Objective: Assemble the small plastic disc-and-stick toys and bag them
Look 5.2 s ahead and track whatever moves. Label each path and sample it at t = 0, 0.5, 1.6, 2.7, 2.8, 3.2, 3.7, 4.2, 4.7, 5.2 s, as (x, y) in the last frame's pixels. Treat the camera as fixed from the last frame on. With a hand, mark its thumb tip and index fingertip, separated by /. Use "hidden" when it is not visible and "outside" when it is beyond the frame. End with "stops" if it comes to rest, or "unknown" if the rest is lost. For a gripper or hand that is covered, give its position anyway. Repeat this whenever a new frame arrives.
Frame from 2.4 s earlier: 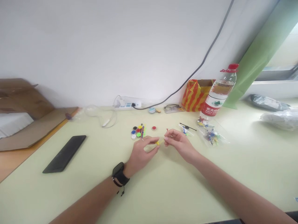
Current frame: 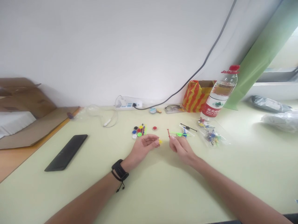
right hand: (171, 137)/(175, 151) (164, 142)/(165, 140) (164, 144)/(165, 142) (165, 142)/(166, 140) (165, 143)/(165, 141) (164, 144)/(161, 138) (163, 145)/(168, 150) (163, 145)/(160, 139) (164, 142)/(172, 149) (163, 145)/(162, 143)

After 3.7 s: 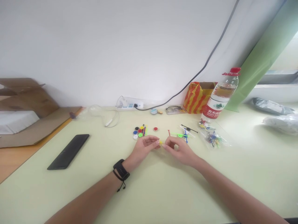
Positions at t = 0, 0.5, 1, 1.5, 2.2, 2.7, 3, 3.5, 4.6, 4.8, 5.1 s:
yellow disc-and-arrow spinner: (161, 144) (161, 143) (161, 143) (162, 143) (176, 128) (177, 132) (178, 131) stops
red plastic arrow stick: (169, 134) (169, 134) (169, 134) (169, 134) (169, 134) (169, 134) (169, 134) (167, 140) (162, 129) (162, 129) (163, 131)
left hand: (160, 143)/(160, 140) (160, 142)/(160, 140) (161, 143)/(160, 140) (161, 144)/(161, 141) (162, 143)/(161, 142) (162, 144)/(161, 143) (163, 144)/(162, 144) (162, 144)/(162, 144) (156, 138)/(154, 136) (157, 139)/(155, 137) (158, 140)/(156, 139)
right hand: (164, 145)/(169, 150) (164, 145)/(161, 139) (165, 142)/(173, 150) (164, 145)/(163, 143) (176, 131)/(178, 133) (178, 133)/(178, 135) (173, 139)/(171, 141) (172, 140)/(171, 143) (170, 141)/(164, 134) (168, 143)/(163, 135) (166, 145)/(162, 136)

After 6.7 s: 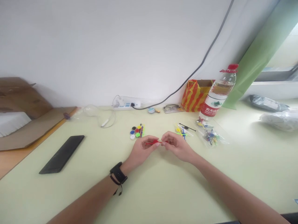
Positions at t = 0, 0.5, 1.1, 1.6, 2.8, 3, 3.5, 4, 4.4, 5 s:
left hand: (160, 145)/(160, 140) (161, 146)/(162, 143) (162, 149)/(160, 149) (158, 142)/(158, 138) (158, 143)/(158, 139) (159, 143)/(158, 139) (158, 142)/(157, 139) (159, 143)/(159, 140) stops
right hand: (163, 143)/(163, 142) (162, 144)/(162, 144) (161, 146)/(162, 145) (166, 138)/(164, 138) (162, 142)/(163, 141) (162, 142)/(161, 140) (168, 137)/(177, 154) (161, 143)/(162, 142) (165, 139)/(162, 137) (162, 143)/(161, 140)

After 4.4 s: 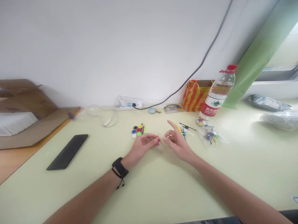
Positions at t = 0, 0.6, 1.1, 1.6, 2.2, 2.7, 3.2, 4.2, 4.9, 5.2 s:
right hand: (165, 138)/(163, 135) (162, 141)/(161, 139) (167, 136)/(174, 152) (161, 143)/(162, 139) (164, 139)/(166, 145) (162, 143)/(160, 138) (163, 138)/(166, 144) (164, 146)/(158, 134) (166, 139)/(175, 149) (164, 139)/(166, 139)

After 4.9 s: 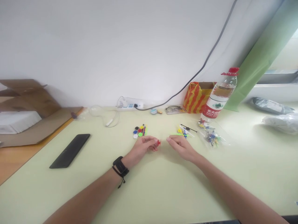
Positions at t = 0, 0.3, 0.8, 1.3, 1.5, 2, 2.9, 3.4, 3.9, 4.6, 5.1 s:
yellow disc-and-arrow spinner: (180, 131) (180, 131) (180, 131) (180, 131) (180, 131) (180, 131) (180, 131) (180, 131) (180, 131) (166, 135) (161, 136)
green disc-and-arrow spinner: (179, 135) (179, 135) (179, 135) (179, 135) (179, 135) (179, 135) (179, 135) hidden hidden (172, 141) (166, 144)
blue disc-and-arrow spinner: (185, 136) (185, 136) (185, 136) (185, 136) (185, 136) (185, 136) (185, 136) (185, 136) (185, 136) (178, 142) (174, 145)
white disc-and-arrow spinner: (189, 133) (189, 133) (189, 133) (189, 133) (189, 133) (189, 133) (189, 133) (189, 133) (189, 133) (177, 140) (170, 145)
black disc-and-arrow spinner: (188, 129) (188, 129) (188, 129) (188, 129) (188, 129) (188, 129) (188, 129) (188, 129) (188, 129) (174, 135) (166, 139)
left hand: (159, 140)/(159, 144) (158, 140)/(160, 141) (159, 141)/(161, 139) (160, 142)/(160, 140) (158, 140)/(158, 138) (159, 141)/(159, 139) (159, 142)/(160, 139) (159, 142)/(160, 140) (160, 143)/(160, 141) (161, 149)/(158, 146) (162, 152)/(166, 144)
right hand: (167, 140)/(176, 150) (165, 140)/(167, 140) (164, 142)/(161, 139) (168, 141)/(164, 134) (165, 146)/(169, 156) (167, 142)/(165, 131) (165, 143)/(162, 132) (164, 142)/(167, 144) (165, 141)/(164, 139) (168, 142)/(164, 135) (169, 150)/(166, 138)

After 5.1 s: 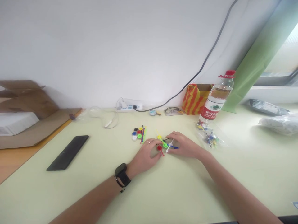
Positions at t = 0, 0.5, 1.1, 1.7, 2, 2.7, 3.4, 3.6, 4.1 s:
yellow disc-and-arrow spinner: (160, 138) (159, 138) (166, 143) (164, 145) stops
red plastic arrow stick: (161, 150) (161, 152) (155, 153) (151, 154) stops
red plastic disc: (160, 148) (159, 150) (154, 154) stops
green disc-and-arrow spinner: (165, 146) (164, 146) (164, 150) stops
white disc-and-arrow spinner: (169, 146) (168, 145) (163, 147) (169, 147) stops
black disc-and-arrow spinner: (165, 141) (161, 145) (157, 148) stops
small clear plastic bag: hidden hidden hidden hidden hidden (150, 104) (157, 124) (159, 126) (155, 128)
left hand: (161, 153)/(165, 146) (163, 158)/(164, 142) (162, 153)/(165, 144) (151, 117)/(151, 108) (149, 102)/(150, 104) (151, 100)/(149, 102) (151, 118)/(150, 109) (154, 120)/(155, 113) (153, 123)/(150, 126)
right hand: (168, 152)/(165, 140) (167, 148)/(165, 147) (169, 150)/(165, 145) (167, 130)/(166, 124) (171, 122)/(170, 118) (173, 123)/(171, 120) (160, 117)/(156, 107) (162, 110)/(163, 104) (167, 121)/(170, 116)

